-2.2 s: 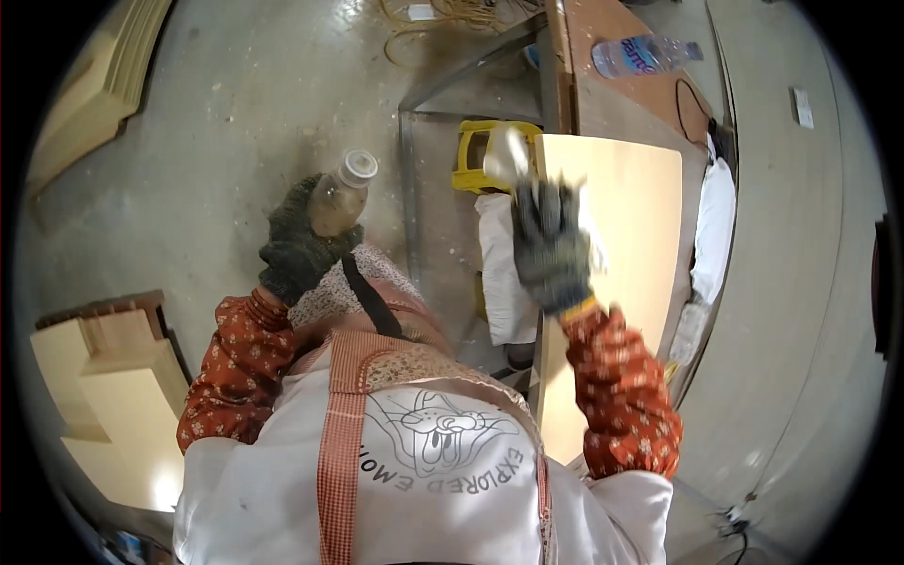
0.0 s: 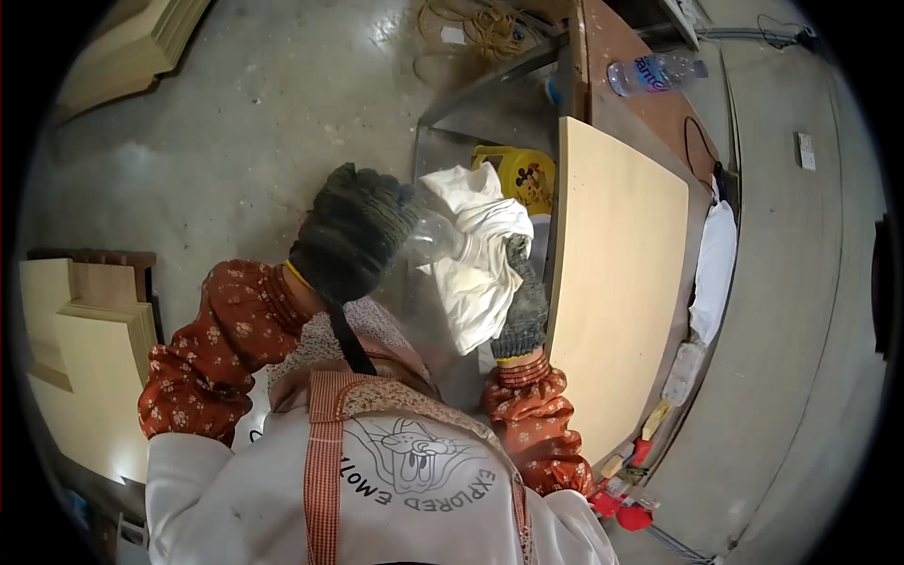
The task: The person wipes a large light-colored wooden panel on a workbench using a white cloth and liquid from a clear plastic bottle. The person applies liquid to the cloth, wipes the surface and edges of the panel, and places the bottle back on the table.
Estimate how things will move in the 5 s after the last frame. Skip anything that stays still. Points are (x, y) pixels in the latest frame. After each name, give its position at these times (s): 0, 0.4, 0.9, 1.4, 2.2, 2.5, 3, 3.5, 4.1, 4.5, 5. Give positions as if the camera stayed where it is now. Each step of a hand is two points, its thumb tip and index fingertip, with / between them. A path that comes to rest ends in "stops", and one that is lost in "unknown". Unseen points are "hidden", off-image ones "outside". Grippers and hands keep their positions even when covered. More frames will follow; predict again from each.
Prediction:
clear plastic bottle with white cap and yellowish liquid: (428, 236) (423, 212) (648, 290) (658, 307) stops
white wiping cloth: (477, 254) (493, 286) (527, 365) (536, 351) (485, 102) (553, 145) (551, 153) (560, 171) (554, 142) (555, 110) (560, 237)
left hand: (389, 238)/(404, 194) (429, 257)/(449, 235) (597, 309)/(626, 252) (576, 267)/(610, 253) (490, 119)/(470, 94) (558, 186)/(541, 145) (544, 135)/(552, 114) (552, 184)/(551, 151) (550, 150)/(555, 121) (566, 100)/(562, 76) (536, 230)/(549, 207)
right hand: (450, 273)/(485, 238) (506, 294)/(506, 258) (524, 353)/(534, 320) (501, 343)/(548, 310) (594, 147)/(601, 127) (589, 118)/(586, 109) (597, 119)/(593, 112) (590, 115)/(587, 107) stops

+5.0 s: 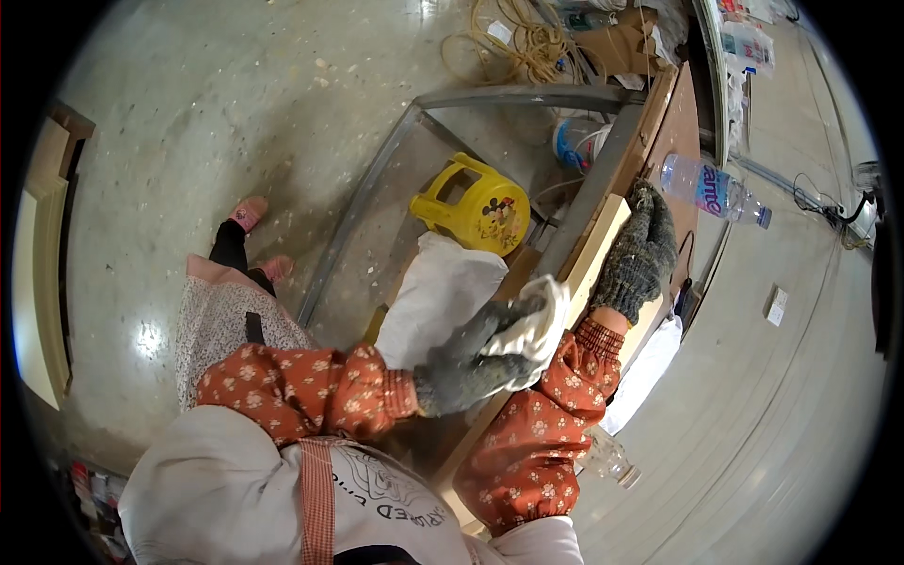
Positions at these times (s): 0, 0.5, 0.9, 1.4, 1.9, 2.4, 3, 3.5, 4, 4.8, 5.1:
white wiping cloth: (534, 328) (521, 326) (594, 208) (586, 161) (329, 46) (334, 45) (253, 79) (307, 138) (358, 277) (261, 276) (304, 327)
small dark cutter blade: hidden hidden hidden hidden (406, 541) (406, 541) hidden hidden hidden (465, 405) (511, 366)
small grey square pad: hidden hidden hidden hidden (430, 539) (430, 539) (460, 516) (469, 522) (469, 522) (469, 522) hidden
left hand: (512, 309)/(535, 282) (536, 336)/(556, 284) (572, 225)/(584, 189) (566, 156)/(576, 152) (328, 63)/(359, 32) (351, 43)/(377, 24) (271, 99)/(292, 83) (320, 163)/(345, 150) (408, 262)/(405, 278) (299, 247)/(332, 235) (322, 306)/(361, 292)
right hand: (646, 198)/(642, 188) (641, 199)/(636, 190) (641, 200)/(641, 189) (640, 184)/(641, 178) (477, 240)/(514, 227) (404, 535)/(402, 534) (422, 513)/(436, 524) (361, 522)/(379, 525) (315, 544)/(328, 536) (450, 433)/(454, 410) (488, 391)/(485, 371)

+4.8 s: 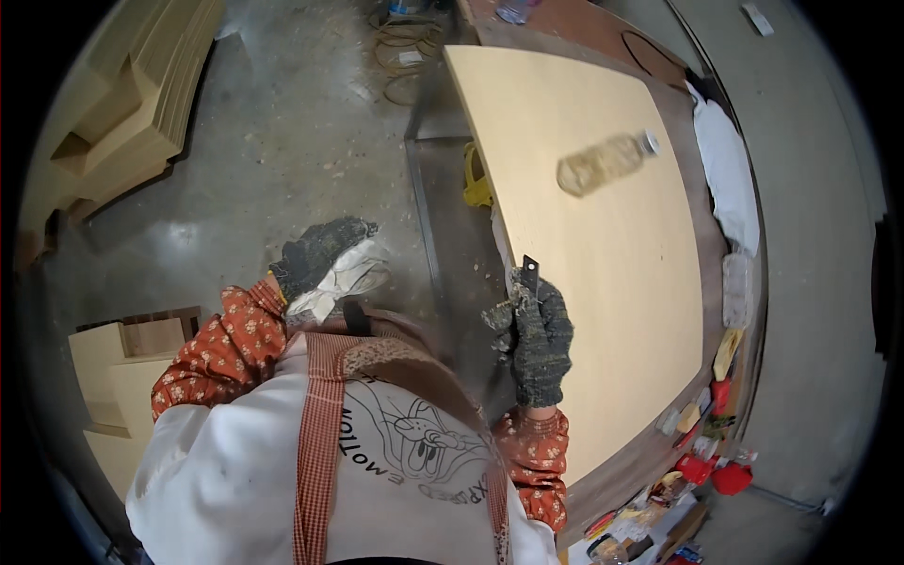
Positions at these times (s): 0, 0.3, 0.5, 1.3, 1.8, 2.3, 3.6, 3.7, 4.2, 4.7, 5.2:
white wiping cloth: (343, 281) (381, 289) (408, 260) (467, 307) (533, 332) hidden (551, 342) (555, 344) hidden hidden hidden
small dark cutter blade: (530, 273) (538, 217) (534, 210) (522, 183) (515, 142) (514, 127) (521, 129) (519, 128) (513, 125) (502, 98) (502, 105)
left hand: (352, 249)/(369, 232) (382, 268)/(402, 245) (397, 275)/(414, 246) (471, 272)/(496, 253) (554, 299)/(555, 294) (554, 288)/(558, 288) (564, 305)/(568, 311) (566, 308)/(570, 315) (550, 308)/(556, 306) (548, 298)/(549, 305) (547, 308)/(555, 306)
right hand: (522, 295)/(519, 279) (520, 240)/(518, 233) (439, 264)/(444, 257) (489, 215)/(494, 196) (496, 147)/(509, 153) (490, 125)/(501, 135) (498, 126)/(511, 141) (497, 127)/(508, 140) (492, 119)/(501, 131) (484, 115)/(491, 115) (485, 105)/(496, 115)

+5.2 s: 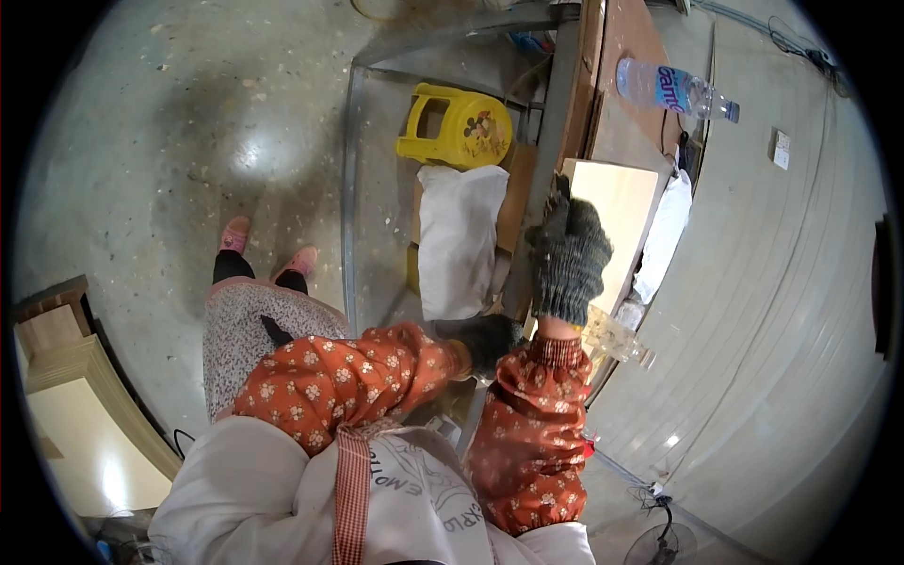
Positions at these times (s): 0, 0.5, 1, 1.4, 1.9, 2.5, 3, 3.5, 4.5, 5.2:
small dark cutter blade: (562, 186) (573, 186) (562, 201) (557, 212) (563, 200) (563, 206) (575, 178) (548, 259) (559, 225) (574, 321)
left hand: (505, 353)/(507, 348) (513, 356)/(510, 343) (518, 364)/(514, 346) (514, 364)/(513, 349) (511, 357)/(508, 351) (507, 361)/(504, 353) (508, 361)/(506, 351) (528, 358)/(535, 345) (519, 352)/(519, 344) (519, 356)/(502, 349)
right hand: (562, 204)/(560, 209) (570, 205)/(567, 212) (562, 223)/(557, 231) (554, 233)/(553, 236) (561, 224)/(556, 227) (560, 229)/(557, 232) (570, 205)/(561, 216) (543, 275)/(542, 282) (555, 248)/(552, 254) (564, 336)/(558, 327)

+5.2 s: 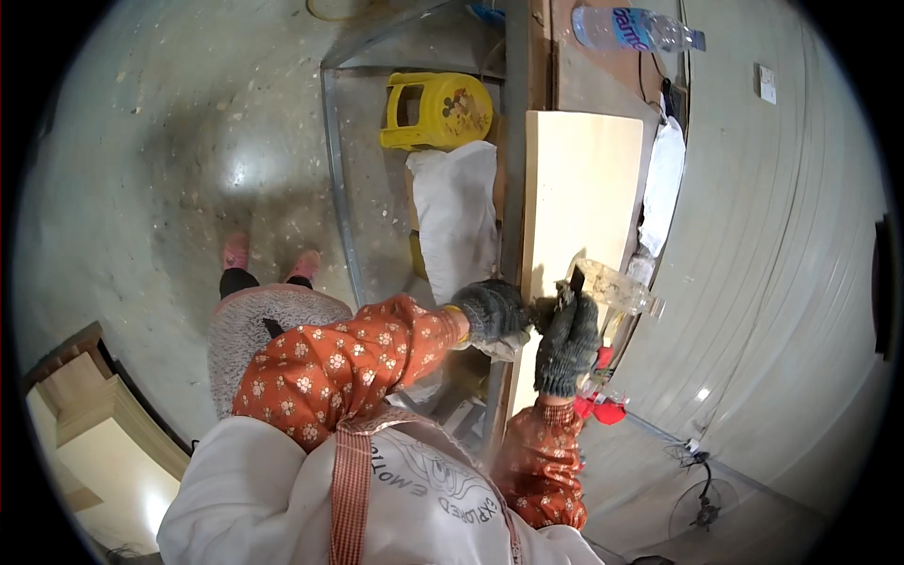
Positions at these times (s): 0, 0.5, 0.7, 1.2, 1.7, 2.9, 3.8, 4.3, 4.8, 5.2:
white wiping cloth: (503, 343) (345, 263) (356, 218) (557, 78) (588, 173) (620, 206) (618, 188) (614, 194) (616, 197) (625, 178)
small dark cutter blade: (576, 280) (443, 323) (427, 314) (399, 292) (350, 260) (466, 311) (520, 262) hidden hidden hidden
left hand: (528, 324)/(511, 319) (378, 230)/(369, 221) (379, 205)/(390, 175) (577, 102)/(590, 81) (610, 186)/(611, 180) (567, 195)/(573, 220) (562, 188)/(566, 215) (562, 189)/(566, 214) (563, 196)/(566, 219) (565, 198)/(567, 219)
right hand: (568, 296)/(561, 288) (441, 348)/(442, 326) (426, 334)/(426, 315) (393, 312)/(399, 298) (336, 246)/(349, 242) (472, 304)/(483, 304) (497, 220)/(525, 260) (513, 224)/(547, 261) (520, 204)/(556, 247) (515, 162)/(553, 207)

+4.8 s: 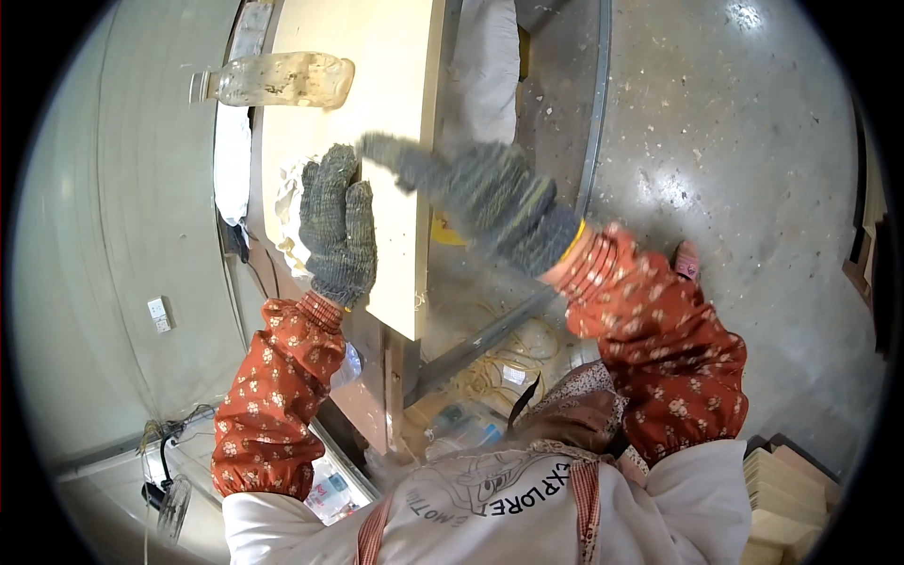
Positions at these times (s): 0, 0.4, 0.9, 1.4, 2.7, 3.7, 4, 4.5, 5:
white wiping cloth: (290, 215) (285, 241) (282, 233) (287, 229) (285, 228) (286, 223) (283, 223) (286, 224) (293, 211)
small dark cutter blade: hidden hidden (402, 191) (407, 272) (393, 253) hidden hidden hidden hidden
left hand: (354, 198)/(347, 168) (351, 197)/(347, 168) (351, 189)/(345, 164) (352, 184)/(349, 161) (352, 182)/(347, 160) (352, 176)/(349, 154) (350, 177)/(347, 156) (352, 175)/(348, 155) (358, 166)/(354, 143)
right hand: (413, 210)/(365, 167) (417, 256)/(372, 216) (447, 252)/(402, 209) (433, 311)/(394, 274) (429, 284)/(380, 259) (444, 253)/(393, 224) (431, 360)/(407, 337) (450, 319)/(435, 276) (427, 309)/(426, 259)

